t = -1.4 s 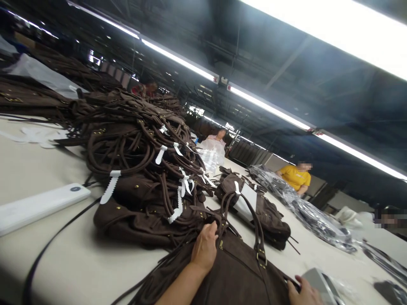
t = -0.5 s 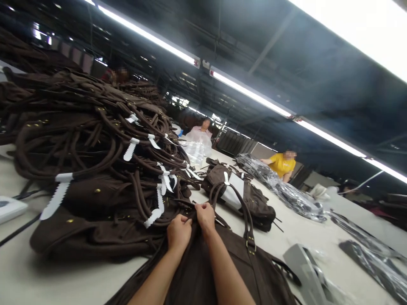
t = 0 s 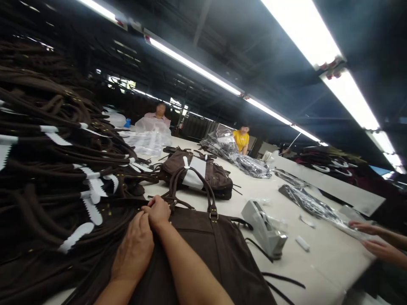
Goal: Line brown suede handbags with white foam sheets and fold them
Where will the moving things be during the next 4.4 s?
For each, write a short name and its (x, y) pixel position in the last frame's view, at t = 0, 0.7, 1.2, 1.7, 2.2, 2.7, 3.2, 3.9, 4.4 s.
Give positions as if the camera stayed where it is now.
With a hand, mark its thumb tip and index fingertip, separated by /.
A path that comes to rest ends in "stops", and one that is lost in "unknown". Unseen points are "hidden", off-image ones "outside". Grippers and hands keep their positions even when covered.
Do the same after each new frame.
brown suede handbag: (184, 263) (188, 276) (190, 302) (187, 296) (200, 270) (210, 262) (210, 259) (214, 266) (193, 266)
left hand: (144, 225)/(147, 212) (160, 228)/(146, 211) (159, 228)/(156, 208) (155, 223)/(151, 206) (172, 221)/(170, 205) (205, 272)/(209, 250) (199, 303)/(228, 295) outside (160, 257)/(156, 225)
right hand: (142, 209)/(147, 207) (236, 272)/(242, 251) outside/(247, 294) outside (258, 303)/(236, 279) outside/(265, 265) (271, 298)/outside (243, 254)/(234, 231) (231, 256)/(237, 239)

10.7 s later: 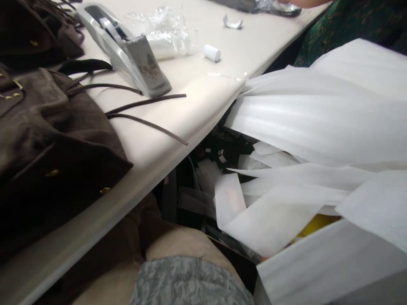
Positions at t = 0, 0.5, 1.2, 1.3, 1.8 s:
white foam strip: hidden hidden (73, 261) (48, 286) hidden

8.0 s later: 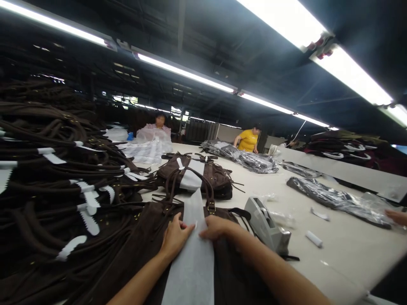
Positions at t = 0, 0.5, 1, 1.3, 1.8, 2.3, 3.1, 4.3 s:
white foam strip: (192, 258) (189, 240) (193, 231) (203, 223) (197, 234) (192, 252) (193, 243) (191, 259)
left hand: (191, 226)/(180, 213) (188, 217)/(186, 217) (192, 220)/(191, 223) (205, 242)/(202, 250) (197, 222)/(194, 228) (195, 218)/(193, 222) (195, 203)/(193, 206) (189, 217)/(185, 222)
right hand: (198, 236)/(200, 233) (195, 200)/(199, 198) (194, 191)/(196, 192) (204, 176)/(203, 180) (206, 173)/(206, 175) (203, 223)/(197, 224) (197, 252)/(198, 262) (204, 223)/(209, 209)

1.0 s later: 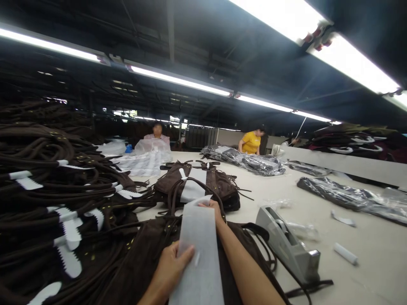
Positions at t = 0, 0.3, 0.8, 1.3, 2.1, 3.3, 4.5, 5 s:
white foam strip: (198, 258) (210, 246) (204, 264) (199, 293) (199, 280) (199, 299) (193, 286) (199, 295)
left hand: (196, 246)/(196, 249) (215, 281)/(212, 289) (202, 247)/(200, 254) (200, 241)/(198, 246) (198, 224)/(196, 227) (193, 240)/(189, 247) (192, 233)/(192, 234) (199, 232)/(197, 239)
right hand: (197, 205)/(199, 205) (207, 187)/(207, 190) (209, 185)/(209, 186) (209, 252)/(203, 252) (206, 293)/outside (211, 246)/(216, 226) (215, 222)/(214, 233) (218, 304)/(195, 290)

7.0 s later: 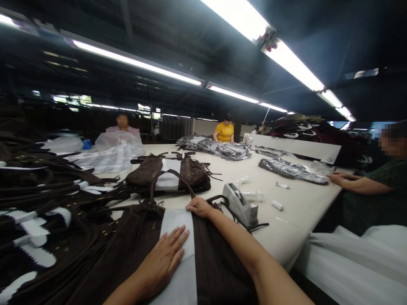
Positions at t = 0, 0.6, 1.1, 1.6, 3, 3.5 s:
brown suede handbag: (175, 258) (181, 243) (196, 239) (199, 243) (186, 243) (190, 244)
white foam strip: (178, 254) (176, 237) (180, 237) (184, 237) hidden (183, 238)
right hand: (186, 209)/(186, 212) (223, 232)/(229, 231) (237, 244)/(241, 252) (249, 259)/(248, 274) (220, 231)/(219, 226) (222, 217)/(224, 226)

